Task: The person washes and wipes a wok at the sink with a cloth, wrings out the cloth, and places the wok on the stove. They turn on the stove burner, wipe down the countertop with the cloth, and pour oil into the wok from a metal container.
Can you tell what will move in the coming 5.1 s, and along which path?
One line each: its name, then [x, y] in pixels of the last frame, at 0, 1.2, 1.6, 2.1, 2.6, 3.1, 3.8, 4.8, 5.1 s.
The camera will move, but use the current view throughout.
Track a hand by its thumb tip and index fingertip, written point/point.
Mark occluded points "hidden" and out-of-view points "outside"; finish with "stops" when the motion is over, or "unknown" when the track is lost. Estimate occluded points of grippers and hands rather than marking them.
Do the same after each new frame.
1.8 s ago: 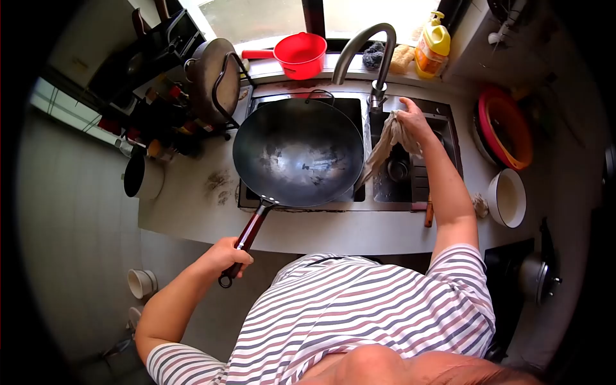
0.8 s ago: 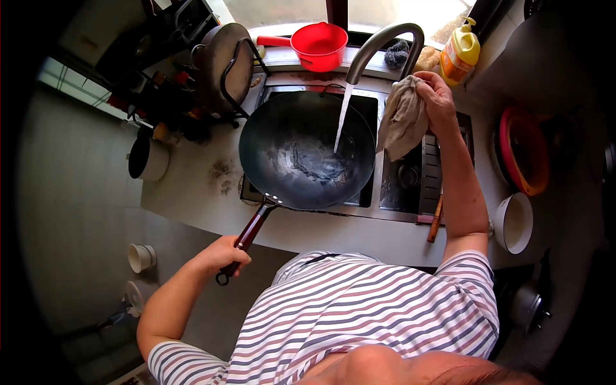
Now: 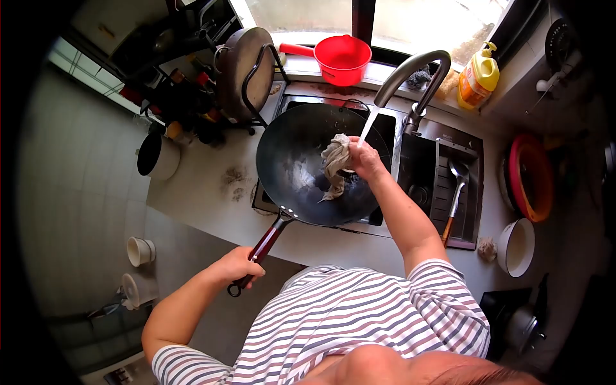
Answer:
beige dishcloth: [336, 164] [283, 160] [347, 178] [323, 156] [333, 125] [271, 145] [355, 164] [292, 187] [293, 155]
left hand: [263, 274]/[258, 267] [257, 270]/[252, 261] [257, 267]/[253, 259] [256, 265]/[252, 256] [254, 264]/[250, 255] [253, 263]/[250, 253] [253, 259]/[249, 251] stops
right hand: [351, 142]/[344, 140] [265, 181]/[260, 169] [374, 190]/[368, 182] [312, 172]/[309, 163] [341, 114]/[342, 109] [265, 158]/[263, 143] [365, 145]/[365, 144] [293, 189]/[286, 180] [292, 138]/[284, 132]

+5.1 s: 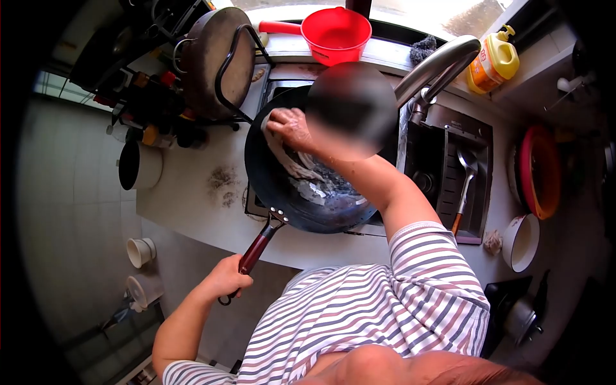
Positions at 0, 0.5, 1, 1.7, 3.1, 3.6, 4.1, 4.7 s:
beige dishcloth: [284, 154] [319, 150] [308, 198] [324, 164] [327, 141] [319, 162] [325, 185] [323, 157]
left hand: [250, 282]/[247, 273] [249, 282]/[245, 274] [251, 284]/[246, 274] [252, 283]/[246, 275] [314, 162]/[313, 151] [320, 147]/[314, 134] [319, 178]/[338, 160] [324, 160]/[324, 152]
right hand: [281, 134]/[271, 127] [346, 141]/[345, 134] [302, 189]/[303, 189] [415, 109]/[418, 104] [362, 135]/[355, 120] [334, 163]/[316, 164] [325, 189]/[329, 185] [331, 167]/[334, 163]

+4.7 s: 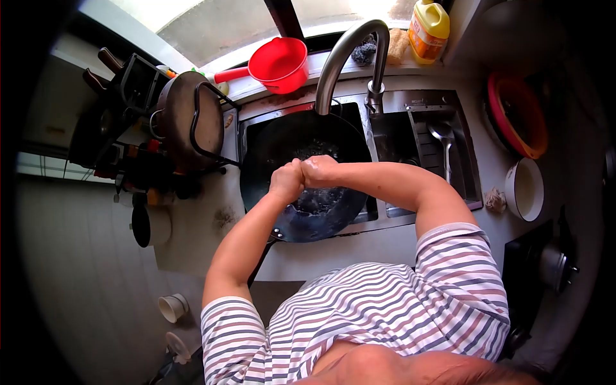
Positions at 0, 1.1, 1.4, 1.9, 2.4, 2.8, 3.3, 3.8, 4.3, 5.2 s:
beige dishcloth: [302, 175] [307, 164] [299, 165] [314, 167] [336, 175] [335, 177] [249, 234] [320, 276] [276, 186] [286, 222]
left hand: [299, 176]/[297, 170] [309, 186]/[303, 166] [282, 188]/[284, 176] [282, 187]/[286, 178] [307, 231]/[304, 218] [293, 231]/[282, 210] [216, 187]/[221, 172] [307, 283]/[360, 242] [229, 138]/[242, 127] [234, 256]/[237, 245]
right hand: [305, 181]/[309, 177] [314, 145]/[308, 143] [321, 166]/[317, 156] [358, 161]/[360, 158] [353, 153]/[346, 149] [351, 136]/[342, 141] [259, 323]/[248, 299] [199, 112]/[198, 88] [239, 148]/[230, 133] [265, 258]/[239, 246]

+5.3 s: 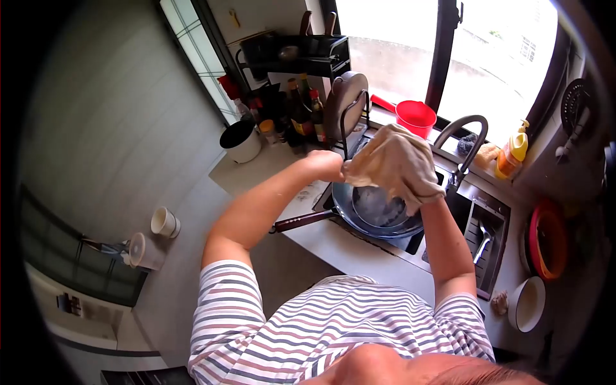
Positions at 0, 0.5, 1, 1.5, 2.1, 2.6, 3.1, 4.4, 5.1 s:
black wok with red handle: [377, 202] [377, 202] [377, 202] [377, 202] [394, 188] [406, 181] [418, 179] [392, 169] [335, 196]
beige dishcloth: [397, 166] [318, 215] [403, 174] [316, 237] [346, 247] [326, 221] [325, 217] [320, 234] [284, 277]
left hand: [342, 181]/[332, 172] [365, 175]/[363, 172] [366, 127]/[387, 144] [313, 120]/[328, 125] [302, 224]/[300, 228] [299, 230]/[297, 225] [306, 228]/[303, 219] [292, 256]/[287, 248] [249, 308]/[240, 298]
right hand: [394, 150]/[386, 144] [286, 253]/[285, 221] [370, 156]/[361, 146] [274, 244]/[270, 236] [330, 232]/[326, 238] [315, 204]/[314, 211] [315, 207]/[308, 208] [290, 242]/[287, 245] [281, 287]/[285, 286]

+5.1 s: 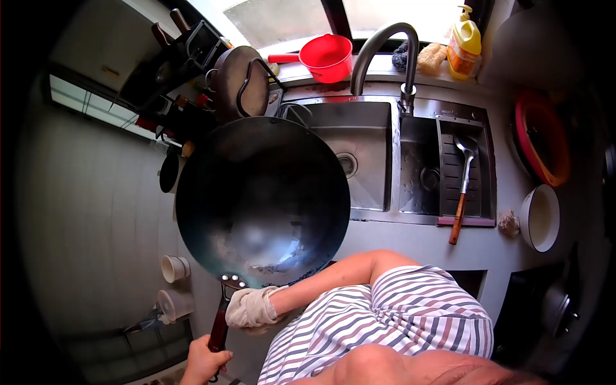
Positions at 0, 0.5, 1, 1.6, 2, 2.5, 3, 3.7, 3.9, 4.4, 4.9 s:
black wok with red handle: [263, 202] [219, 292] [232, 348] [251, 326] [252, 329] [261, 316] [270, 318] [255, 326] [257, 332] [251, 340] [242, 333]
beige dishcloth: [253, 309] [307, 288] [254, 318] [218, 335] [234, 323] [272, 331] [282, 293] [223, 346] [231, 347] [265, 294] [276, 286]
left hand: [234, 355]/[224, 349] outside outside outside outside outside outside outside outside outside outside
right hand: [255, 319]/[257, 317] [289, 280]/[295, 278] [221, 252]/[224, 253] [225, 351]/[221, 350] [246, 327]/[242, 329] [274, 346]/[273, 347] [279, 297]/[274, 292] [242, 365]/[232, 366] [240, 354]/[232, 352] [268, 299]/[265, 297] [278, 284]/[276, 288]

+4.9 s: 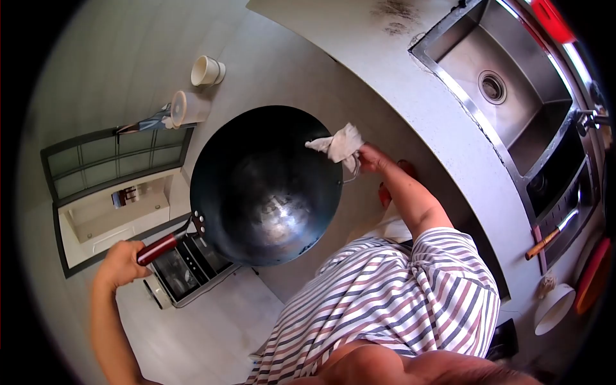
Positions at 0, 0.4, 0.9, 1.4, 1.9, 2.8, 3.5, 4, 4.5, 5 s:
black wok with red handle: [267, 186] [273, 178] [305, 196] [293, 196] [302, 191] [322, 171] [348, 139] [356, 137] stops
beige dishcloth: [341, 145] [347, 124] [367, 149] [347, 185] [312, 207] [430, 27] [484, 7] [496, 10] outside [559, 87]
left hand: [147, 276]/[141, 263] [170, 287]/[168, 276] [225, 290]/[221, 285] [269, 275]/[265, 276] [286, 260]/[290, 264] [303, 229]/[305, 220] [325, 197]/[326, 200] [330, 186]/[330, 191] [343, 166]/[342, 172] [336, 165]/[333, 172]
right hand: [346, 145]/[338, 147] [346, 123]/[334, 122] [361, 144]/[356, 147] [339, 189]/[345, 191] [292, 238]/[297, 234] [404, 53]/[403, 44] [487, 12]/[488, 8] [476, 14]/[474, 7] [508, 5]/outside [560, 96]/[566, 97]

